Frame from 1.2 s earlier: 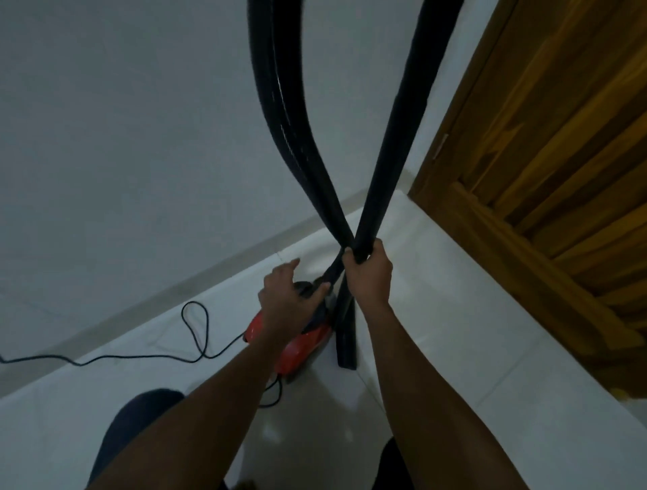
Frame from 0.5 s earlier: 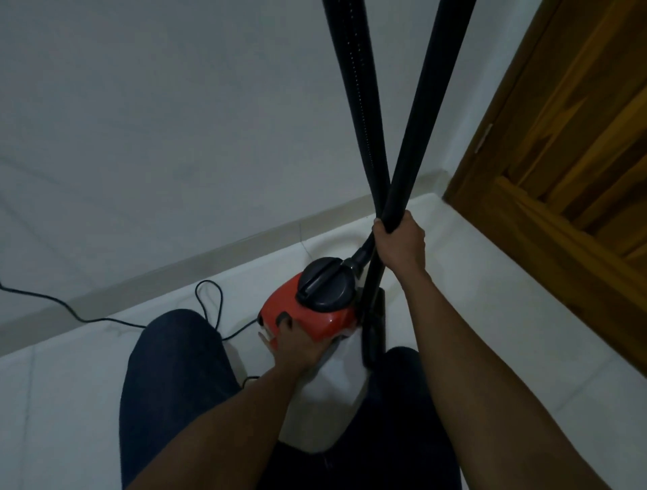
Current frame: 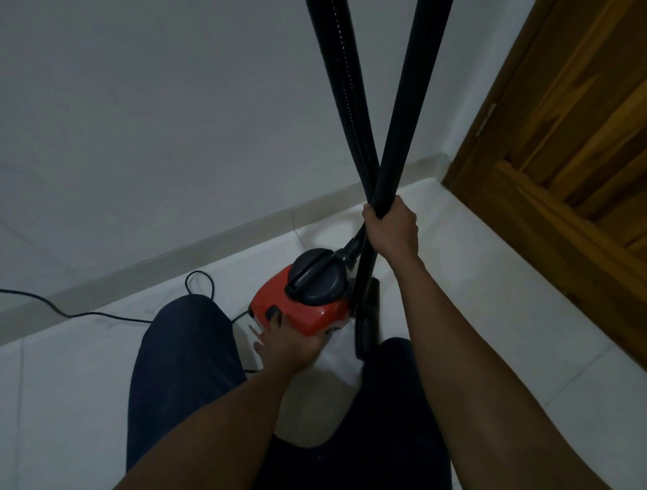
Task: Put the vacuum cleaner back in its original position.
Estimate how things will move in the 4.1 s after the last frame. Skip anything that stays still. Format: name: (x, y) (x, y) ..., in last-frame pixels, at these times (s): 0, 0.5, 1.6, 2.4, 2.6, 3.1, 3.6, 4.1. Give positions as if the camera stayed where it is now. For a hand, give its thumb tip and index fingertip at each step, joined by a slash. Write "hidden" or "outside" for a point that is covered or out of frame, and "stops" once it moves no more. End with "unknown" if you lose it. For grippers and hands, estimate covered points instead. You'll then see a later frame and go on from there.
red canister vacuum cleaner with black hose and wand: (310, 291) (311, 292) (320, 296) (387, 209) (407, 183) (423, 169) (430, 166) (432, 166)
left hand: (334, 325)/(288, 305) (331, 323)/(291, 310) (310, 290)/(302, 283) (373, 199)/(372, 193) (396, 175)/(395, 169) (416, 160)/(412, 159) (422, 164)/(419, 163) (431, 158)/(424, 148)
right hand: (368, 204)/(379, 202) (370, 205)/(380, 202) (368, 210)/(380, 207) (444, 122)/(456, 116) (459, 105)/(471, 97) (469, 104)/(474, 90) (478, 101)/(486, 90) (479, 107)/(509, 88)

